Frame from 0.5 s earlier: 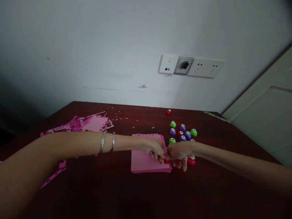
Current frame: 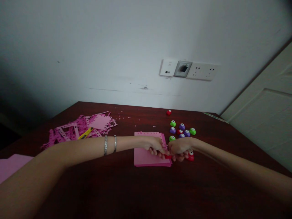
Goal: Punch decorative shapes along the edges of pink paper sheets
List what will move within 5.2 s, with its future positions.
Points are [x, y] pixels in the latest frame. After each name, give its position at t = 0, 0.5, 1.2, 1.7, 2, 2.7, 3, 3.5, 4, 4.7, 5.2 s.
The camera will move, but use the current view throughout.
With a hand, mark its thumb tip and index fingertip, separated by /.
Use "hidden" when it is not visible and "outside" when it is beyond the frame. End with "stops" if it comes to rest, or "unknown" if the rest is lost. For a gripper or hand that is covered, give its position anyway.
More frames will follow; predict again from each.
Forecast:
red craft punch: [168, 156] [168, 156] [167, 155] [166, 152] [163, 146] stops
light pink paper sheet with punched edges: [150, 148] [150, 148] [151, 148] [150, 145] [149, 140] stops
left hand: [173, 159]/[163, 159] [169, 154]/[163, 154] [161, 174]/[161, 148] [157, 165]/[159, 146] [155, 158]/[158, 141] [158, 155]/[161, 142] [162, 150]/[160, 139] stops
right hand: [171, 158]/[173, 161] [168, 156]/[175, 163] [171, 160]/[167, 151] [169, 155]/[166, 151] [167, 150]/[163, 146] stops

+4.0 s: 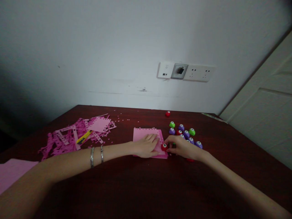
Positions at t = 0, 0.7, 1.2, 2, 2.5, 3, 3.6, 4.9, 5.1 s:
left hand: [161, 154]/[159, 139] [161, 153]/[159, 137] [162, 152]/[160, 138] [166, 144]/[159, 148] [166, 148]/[160, 149] [165, 146]/[159, 148] [160, 153]/[159, 135] stops
right hand: [167, 150]/[164, 147] [168, 150]/[163, 146] [166, 149]/[163, 145] [161, 146]/[168, 151] unknown

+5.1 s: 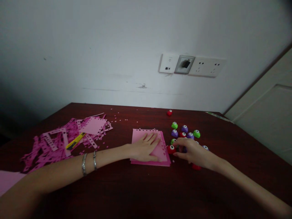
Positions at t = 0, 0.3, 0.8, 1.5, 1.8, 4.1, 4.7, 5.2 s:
red craft punch: [171, 149] [177, 153] [181, 155] [181, 151] stops
red craft punch: [169, 113] [169, 113] [169, 113] [169, 113] [170, 112] [174, 158] stops
left hand: [161, 162]/[161, 138] [161, 162]/[161, 138] [163, 161]/[162, 138] [157, 125]/[162, 126] [153, 125]/[159, 125] unknown
right hand: [174, 152]/[173, 150] [179, 157]/[178, 154] [183, 151]/[180, 146] [171, 113]/[176, 118] [166, 111]/[173, 114] [176, 161]/[178, 165] [173, 159]/[175, 164] [174, 159]/[174, 162]

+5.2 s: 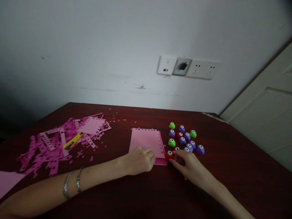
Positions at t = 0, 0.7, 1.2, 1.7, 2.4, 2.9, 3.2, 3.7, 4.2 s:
left hand: [151, 159]/[151, 159] [155, 158]/[152, 155] [138, 138]/[135, 126] [137, 133]/[135, 131] [136, 128]/[135, 129] [137, 131]/[136, 132] [137, 131]/[136, 132] [138, 131]/[137, 133] [144, 143]/[146, 129]
right hand: [171, 158]/[170, 161] [171, 159]/[169, 158] [171, 160]/[168, 161] [171, 160]/[168, 160] [173, 156]/[171, 156] [173, 158]/[169, 159] [172, 159]/[167, 156] [170, 161]/[164, 156] [171, 163]/[164, 153]

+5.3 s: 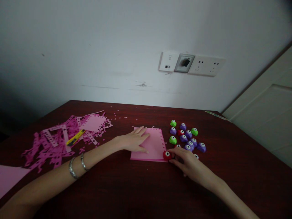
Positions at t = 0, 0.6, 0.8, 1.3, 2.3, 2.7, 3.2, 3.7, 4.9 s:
left hand: [148, 154]/[150, 134] [159, 142]/[154, 148] [161, 146]/[158, 152] [170, 158]/[163, 159] [168, 158]/[161, 158] [169, 156]/[161, 158] unknown
right hand: [171, 159]/[165, 153] [167, 152]/[174, 162] [165, 154]/[174, 163] [166, 154]/[173, 166] unknown

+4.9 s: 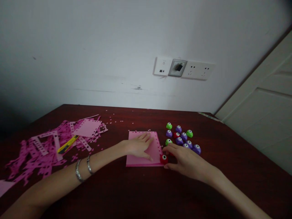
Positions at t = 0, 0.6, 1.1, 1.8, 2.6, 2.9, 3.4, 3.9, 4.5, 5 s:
red craft punch: [164, 159] [165, 160] [171, 160] [173, 161] [175, 163] stops
light pink paper sheet with punched edges: [143, 148] [143, 148] [143, 148] [143, 148] [144, 149] [143, 148] [144, 146] [145, 132] [151, 126] [147, 127]
left hand: [153, 161]/[153, 138] [153, 162]/[154, 138] [154, 162]/[154, 138] [142, 136]/[144, 128] [138, 140]/[136, 135] [138, 137]/[136, 133] [138, 131]/[138, 130] [135, 116]/[135, 115] [134, 123]/[135, 122] [132, 122]/[129, 125]
right hand: [168, 165]/[163, 155] [169, 164]/[165, 159] [176, 162]/[173, 161] [166, 165]/[162, 164] [158, 175]/[153, 174] [158, 175]/[152, 174] [159, 175]/[153, 174] [170, 135]/[165, 131] [170, 123]/[167, 125] [170, 122]/[164, 122]

